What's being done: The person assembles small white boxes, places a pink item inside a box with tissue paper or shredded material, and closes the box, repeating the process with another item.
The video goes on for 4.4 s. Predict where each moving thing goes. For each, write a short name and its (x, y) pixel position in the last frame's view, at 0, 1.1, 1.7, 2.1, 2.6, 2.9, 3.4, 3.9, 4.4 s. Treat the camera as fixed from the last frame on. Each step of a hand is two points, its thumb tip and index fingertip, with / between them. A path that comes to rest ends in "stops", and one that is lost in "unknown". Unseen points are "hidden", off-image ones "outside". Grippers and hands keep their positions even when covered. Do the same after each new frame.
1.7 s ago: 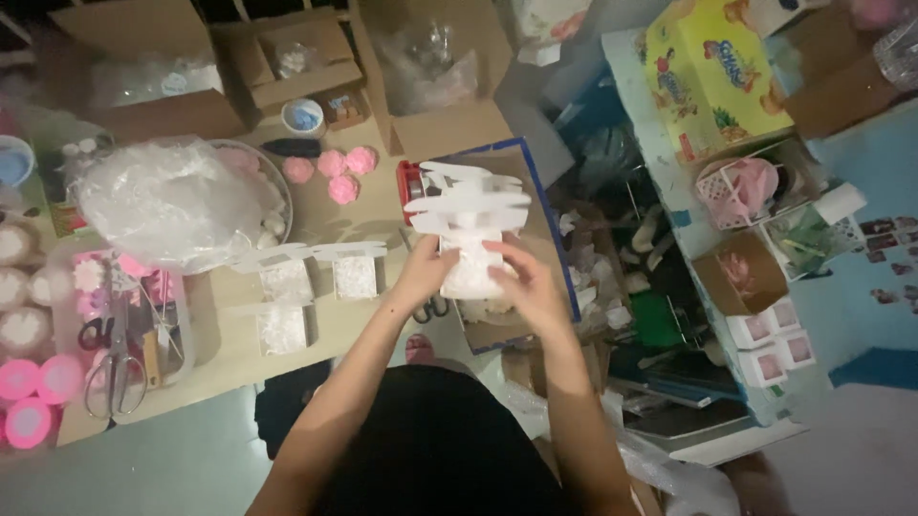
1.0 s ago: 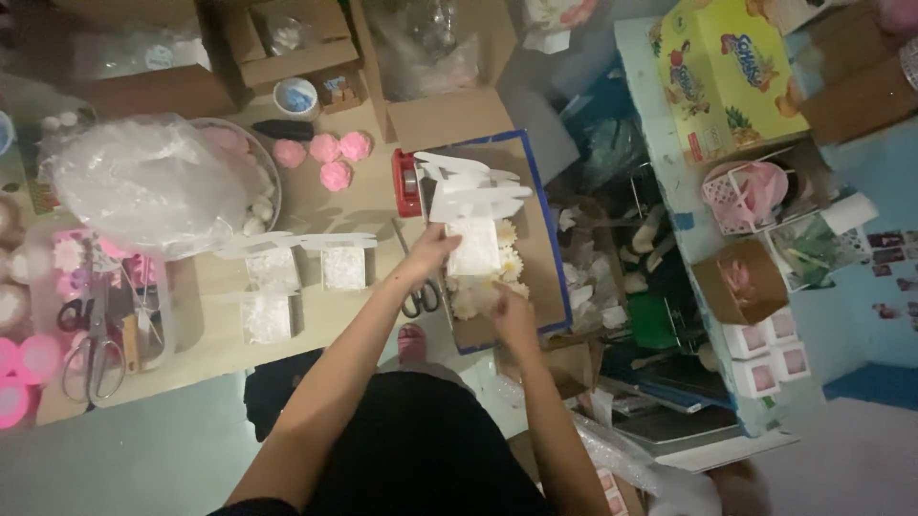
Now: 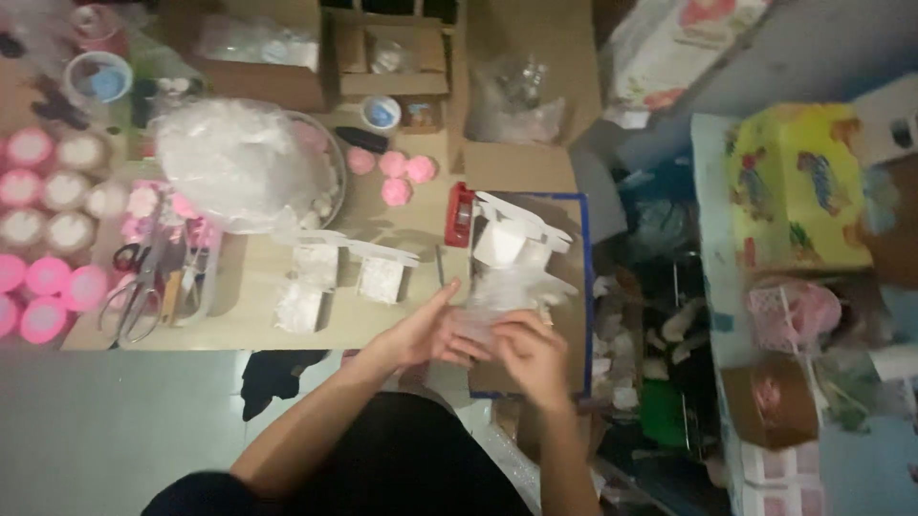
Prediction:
white window gift box: (528, 287) (528, 287) (528, 287) (528, 287) (528, 287) (528, 287) (528, 287) (535, 305) (558, 295)
pink flower candle: (396, 191) (413, 182) (414, 287) (429, 314) (472, 329) (502, 339) (544, 324) (528, 307) (551, 296)
bubble wrap piece: (492, 308) (341, 230) (425, 233) (445, 255) (474, 322) (501, 339) (541, 324) (524, 308) (546, 297)
left hand: (453, 285)/(489, 317) (326, 246)/(342, 228) (404, 244)/(422, 229) (424, 297)/(446, 245) (454, 283)/(484, 280) (494, 339)/(506, 296) (481, 340)/(481, 320) (511, 324)/(505, 318) (543, 316)/(525, 290)
right hand: (502, 339)/(496, 329) (412, 202)/(425, 169) (419, 318)/(449, 249) (447, 318)/(488, 237) (489, 348)/(482, 337) (527, 362)/(539, 327) (551, 330)/(555, 322) (527, 316)/(535, 316) (544, 308)/(557, 308)

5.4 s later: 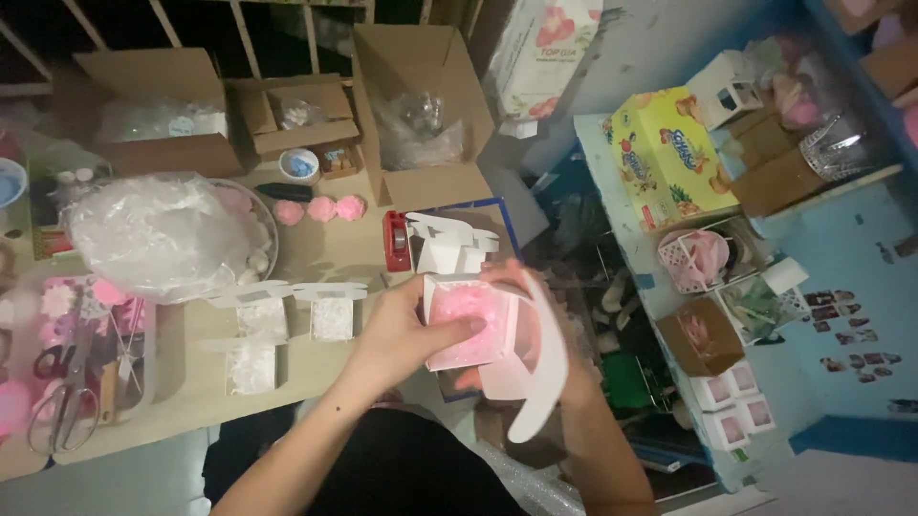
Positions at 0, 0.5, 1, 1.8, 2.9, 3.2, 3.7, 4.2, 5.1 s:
white window gift box: (480, 327) (470, 331) (452, 289) (435, 290) (353, 290) (400, 291) (633, 368) (696, 397) hidden
pink flower candle: (468, 318) (465, 325) (457, 277) (436, 283) (403, 291) (424, 297) (515, 367) (636, 409) hidden
left hand: (474, 327)/(465, 299) (472, 327)/(451, 283) (432, 301)/(420, 263) (444, 316)/(405, 262) (400, 329)/(368, 264) (417, 333)/(393, 272) (501, 425)/(510, 333) (598, 429)/(614, 375) (587, 309)/(568, 279)
right hand: (472, 401)/(512, 268) (461, 374)/(484, 277) (496, 311)/(532, 247) (441, 320)/(484, 260) (388, 353)/(465, 276) (388, 345)/(481, 283) (508, 421)/(537, 336) (624, 428)/(637, 408) (736, 354)/(754, 355)

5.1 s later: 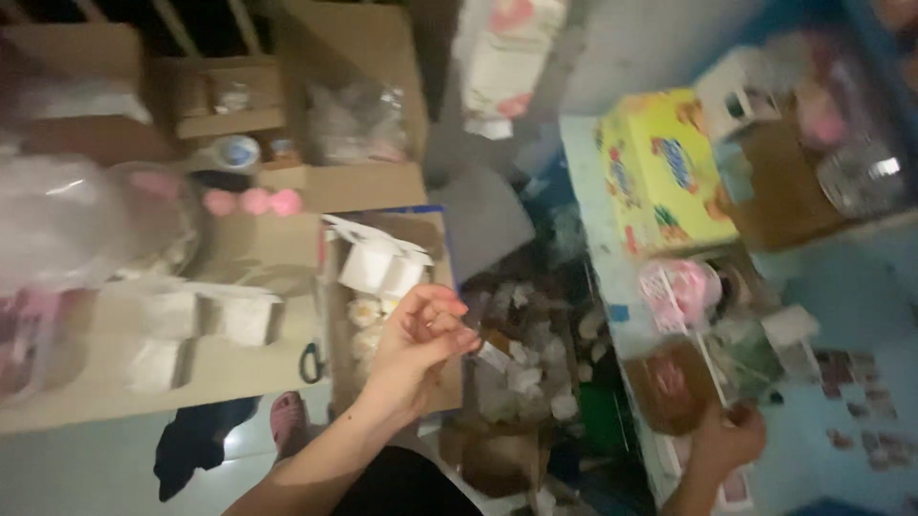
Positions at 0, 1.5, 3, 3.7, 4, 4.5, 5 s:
pink flower candle: (285, 202) (285, 202) (285, 202) (285, 202) (285, 202) (285, 202) (310, 209)
bubble wrap piece: hidden hidden hidden hidden hidden (248, 231) (120, 222)
left hand: (463, 337)/(449, 297) outside/(9, 379) (276, 342)/(283, 338) (296, 317)/(301, 290) (232, 218)/(243, 202) (207, 255)/(227, 226) (125, 247)/(125, 206)
right hand: (715, 405)/(738, 410) (301, 237)/(302, 231) (350, 344)/(364, 340) (326, 312)/(341, 289) (362, 386)/(367, 378) (229, 232)/(224, 225) (304, 223)/(305, 189)

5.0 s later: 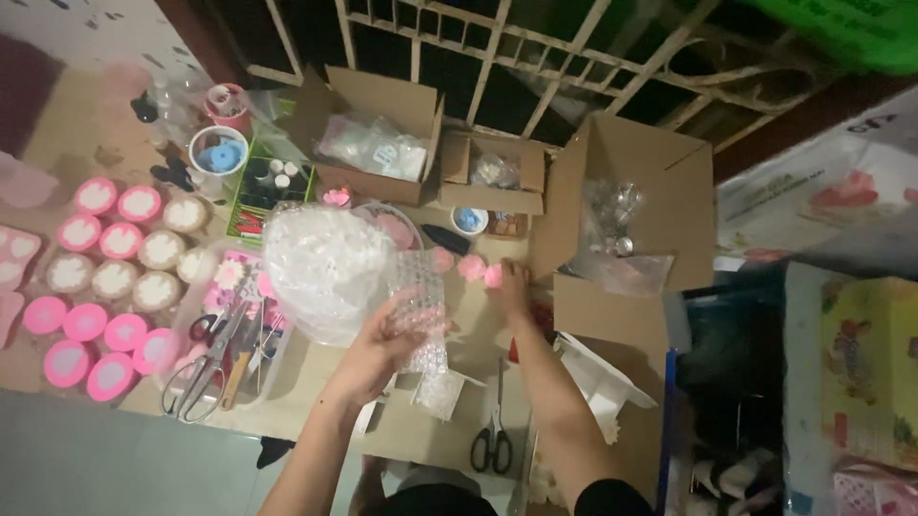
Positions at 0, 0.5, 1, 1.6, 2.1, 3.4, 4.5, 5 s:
white window gift box: (439, 391) (439, 391) (439, 391) (439, 391) (439, 391) (439, 391) (485, 400) outside
pink flower candle: (493, 275) (487, 357) (487, 416) (455, 437) (454, 435) (447, 384) (473, 402) outside
bubble wrap piece: (417, 308) (462, 312) (495, 370) (460, 427) (458, 430) (447, 383) (473, 399) outside
left hand: (420, 339)/(422, 290) (437, 307)/(474, 293) (458, 370)/(497, 340) (451, 393)/(473, 373) (453, 426)/(473, 400) (416, 425)/(414, 412) (461, 396)/(463, 372) outside/(512, 474)
right hand: (486, 289)/(500, 258) (479, 377)/(514, 320) (506, 395)/(546, 325) (471, 462)/(469, 459) (485, 429)/(485, 421) (447, 392)/(458, 386) (520, 480)/(550, 411) outside/(600, 465)

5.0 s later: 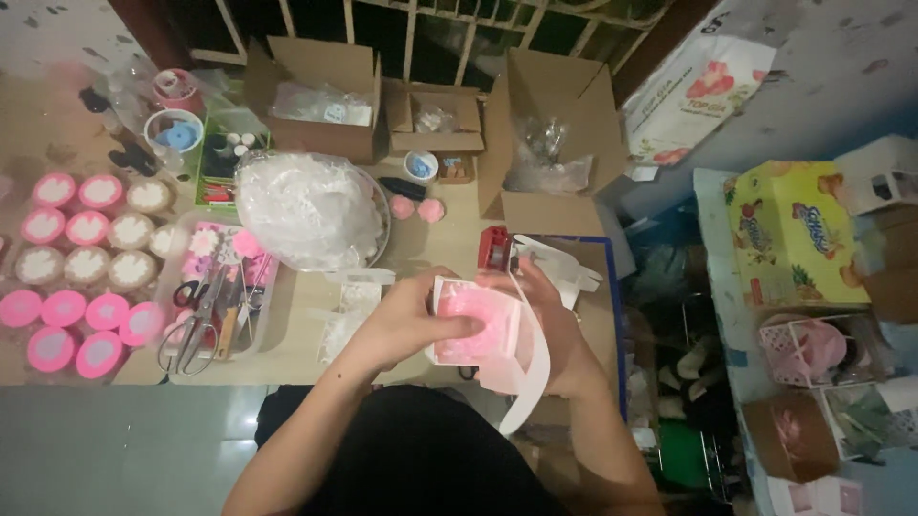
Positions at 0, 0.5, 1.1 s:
white window gift box: (485, 327) (472, 333) (475, 285)
pink flower candle: (473, 322) (472, 333) (484, 274)
left hand: (473, 328)/(467, 302) (476, 331)/(465, 284) (465, 311)/(438, 259)
right hand: (484, 390)/(520, 258) (477, 383)/(488, 274) (515, 309)/(520, 259)

